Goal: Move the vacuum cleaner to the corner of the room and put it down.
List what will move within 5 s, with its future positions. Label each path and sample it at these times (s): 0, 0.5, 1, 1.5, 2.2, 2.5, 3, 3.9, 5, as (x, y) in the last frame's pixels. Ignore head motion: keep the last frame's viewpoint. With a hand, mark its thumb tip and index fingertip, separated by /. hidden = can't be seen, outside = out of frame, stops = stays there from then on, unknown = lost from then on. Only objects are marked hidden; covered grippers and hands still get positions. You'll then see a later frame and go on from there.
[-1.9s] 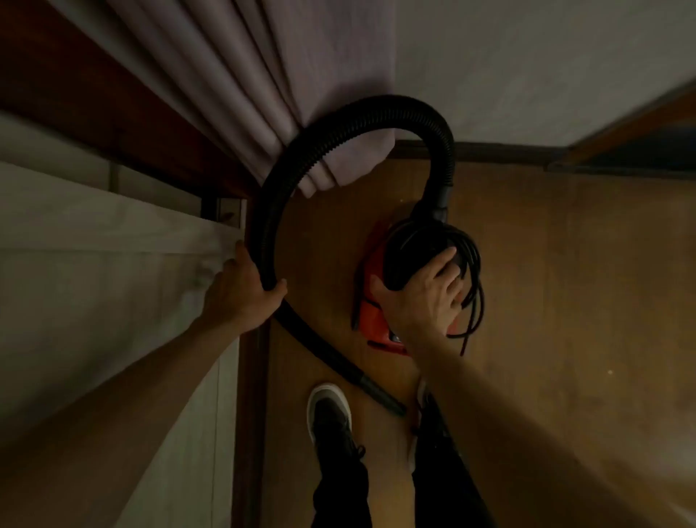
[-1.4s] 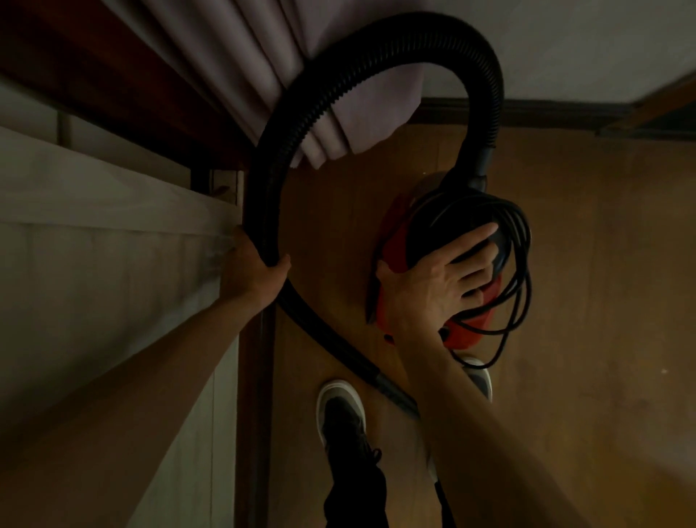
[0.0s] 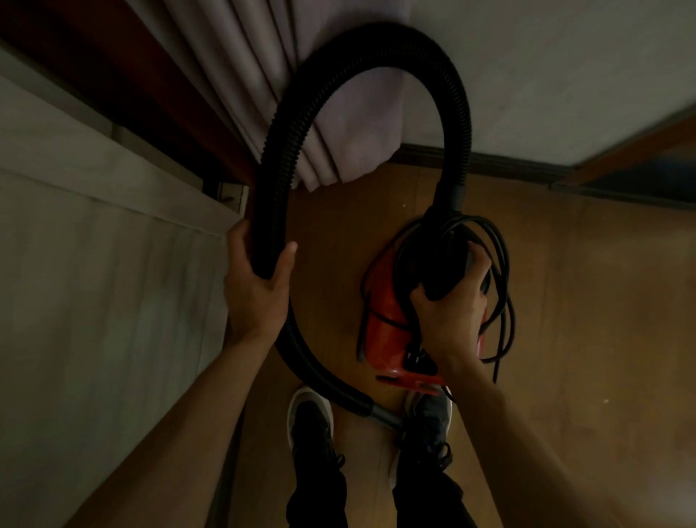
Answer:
red and black vacuum cleaner: (422, 299) (585, 319) hidden hidden hidden hidden hidden hidden hidden
black ribbed vacuum hose: (289, 125) outside hidden hidden hidden hidden hidden hidden hidden
left hand: (295, 240)/(259, 218) (324, 147)/(270, 90) unknown
right hand: (419, 283)/(465, 242) (604, 278)/outside unknown

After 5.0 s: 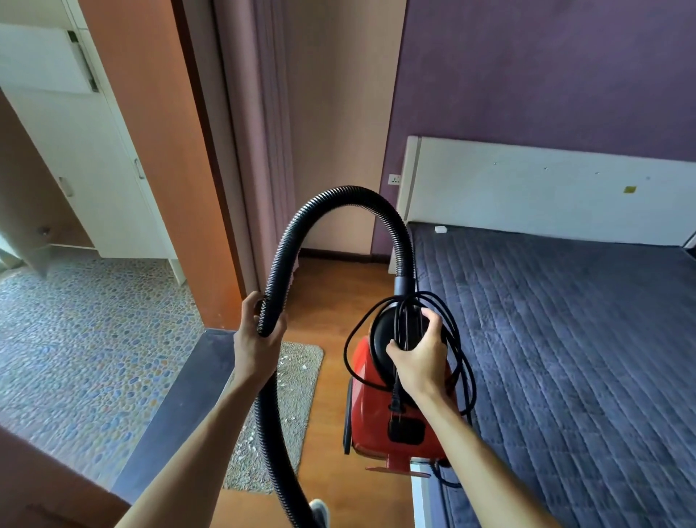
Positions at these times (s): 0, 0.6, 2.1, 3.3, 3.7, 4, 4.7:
red and black vacuum cleaner: (396, 383) (379, 299) (389, 215) (354, 198) (344, 207) (340, 221) (337, 264)
black ribbed vacuum hose: (289, 245) (305, 196) (334, 149) (298, 154) (289, 170) (291, 185) (294, 245)
black power plug with cord: (396, 405) (379, 312) (390, 221) (360, 202) (352, 209) (350, 221) (348, 265)
left hand: (282, 317)/(266, 299) (302, 247)/(291, 234) (334, 184)/(326, 177) (305, 183)/(296, 181) (299, 201)/(290, 199) (301, 214)/(294, 214) (305, 271)/(298, 273)
right hand: (394, 343)/(418, 312) (379, 262)/(396, 244) (385, 193)/(391, 179) (347, 184)/(346, 173) (337, 194)/(333, 185) (332, 209)/(326, 200) (331, 258)/(324, 251)

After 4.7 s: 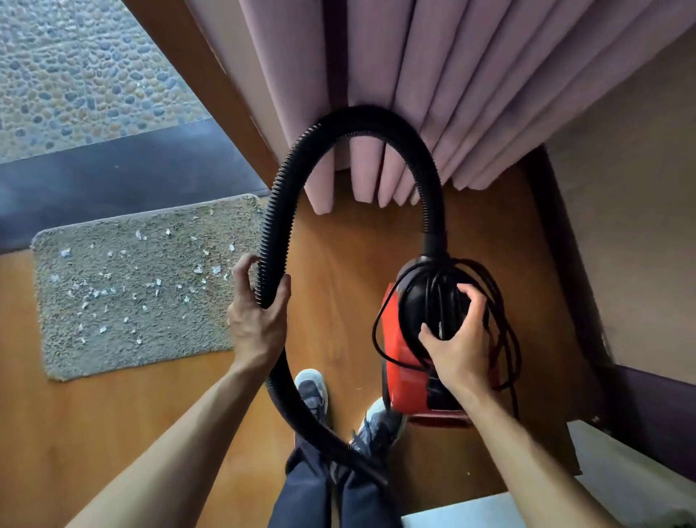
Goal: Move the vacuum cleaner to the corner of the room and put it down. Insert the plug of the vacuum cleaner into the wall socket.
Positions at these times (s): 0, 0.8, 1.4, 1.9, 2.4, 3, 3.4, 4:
red and black vacuum cleaner: (435, 340) (417, 310) stops
black ribbed vacuum hose: (283, 196) (302, 212) (297, 207) (301, 214) (293, 288) stops
black power plug with cord: (437, 386) (413, 346) (414, 341) (419, 348) stops
left hand: (286, 275)/(260, 257) (303, 265)/(287, 254) (295, 260)/(279, 243) (296, 266)/(281, 250) (305, 320)/(265, 273) (268, 457)/(231, 359) (259, 522)/(226, 428) (342, 468)/(306, 391)
right hand: (425, 327)/(455, 288) (405, 298)/(428, 272) (406, 296)/(431, 271) (410, 309)/(440, 283) (408, 361)/(434, 309) (432, 491)/(461, 367) outside/(504, 446) outside/(533, 414)

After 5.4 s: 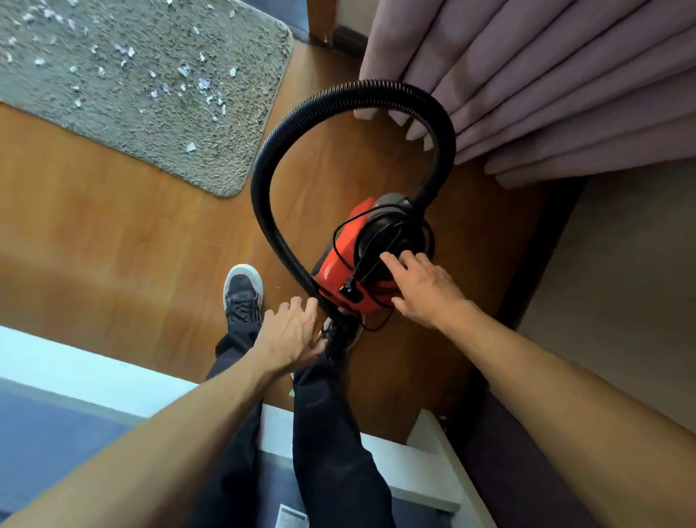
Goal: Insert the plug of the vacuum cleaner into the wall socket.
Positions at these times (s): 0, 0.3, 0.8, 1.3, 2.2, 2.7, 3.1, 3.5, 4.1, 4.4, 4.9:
black power plug with cord: (350, 290) (350, 290) (348, 287) (351, 286) (388, 153) (620, 171) outside outside outside outside outside
left hand: (328, 337)/(311, 308) (324, 338)/(306, 313) (381, 342)/(362, 313) (384, 344)/(367, 315) (399, 327)/(383, 297) (459, 304)/(460, 285) (472, 321)/(457, 326) (477, 334)/(469, 340) (532, 476)/(544, 482) outside outside
right hand: (392, 295)/(385, 249) (361, 268)/(345, 242) (353, 257)/(347, 260) (358, 266)/(349, 260) (402, 169)/(403, 162) (594, 203)/(595, 199) outside outside outside outside outside

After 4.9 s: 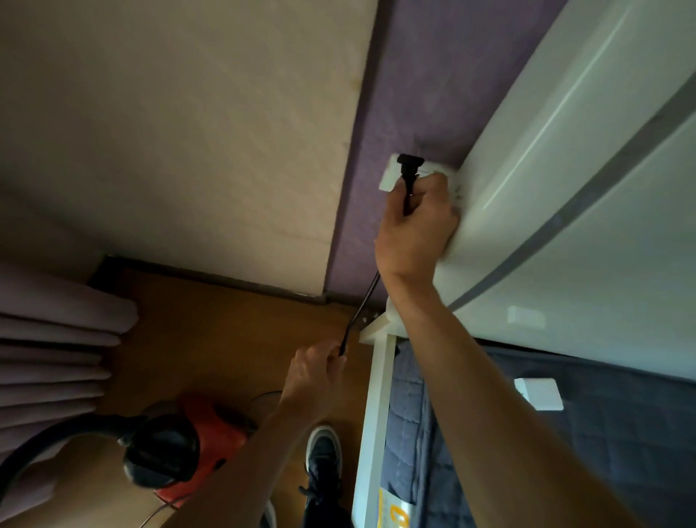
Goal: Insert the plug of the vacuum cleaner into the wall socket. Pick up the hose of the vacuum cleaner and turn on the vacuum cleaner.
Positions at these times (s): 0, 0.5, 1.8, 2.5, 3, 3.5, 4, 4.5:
black power plug with cord: (410, 165) (409, 169) (408, 198) (410, 190) stops
left hand: (341, 355)/(345, 364) (348, 339)/(345, 349) (322, 356)/(329, 333) (327, 346)/(335, 322) (323, 344)/(332, 319) (298, 356)/(288, 303) (131, 457)/(109, 358) outside
right hand: (404, 182)/(404, 193) (408, 185)/(406, 195) (407, 209)/(411, 209) (408, 200)/(406, 203) (408, 201)/(411, 199) (352, 287)/(387, 240) (290, 474)/(333, 376) outside/(289, 491)

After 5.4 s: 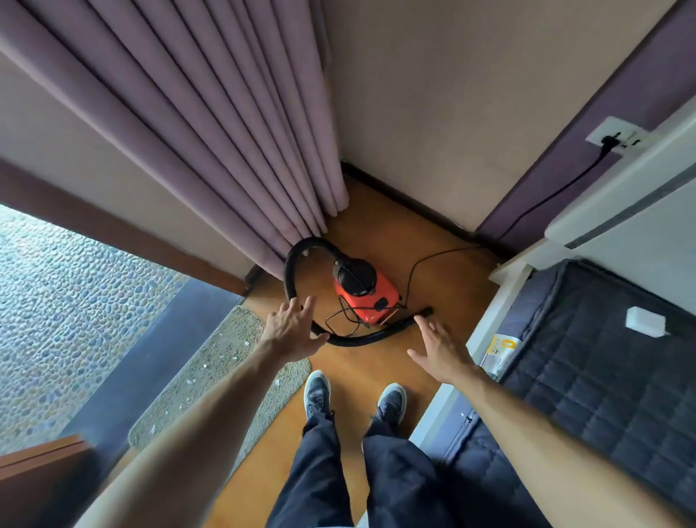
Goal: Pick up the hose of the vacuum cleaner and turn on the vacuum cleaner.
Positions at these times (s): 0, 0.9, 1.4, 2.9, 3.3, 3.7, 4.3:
black ribbed vacuum hose: (291, 294) (291, 294) (291, 294) (326, 308) (323, 284) (304, 276) (245, 272)
left hand: (329, 334)/(312, 294) (319, 335)/(320, 302) (340, 335)/(340, 310) (355, 348)/(362, 338) (355, 360)/(365, 343) (347, 358)/(352, 337) (317, 318)/(313, 309)
right hand: (408, 348)/(419, 315) (367, 360)/(388, 343) (375, 367)/(389, 350) (395, 332)/(401, 339) (406, 339)/(420, 339) (390, 314)/(407, 309) (318, 270)/(328, 252)

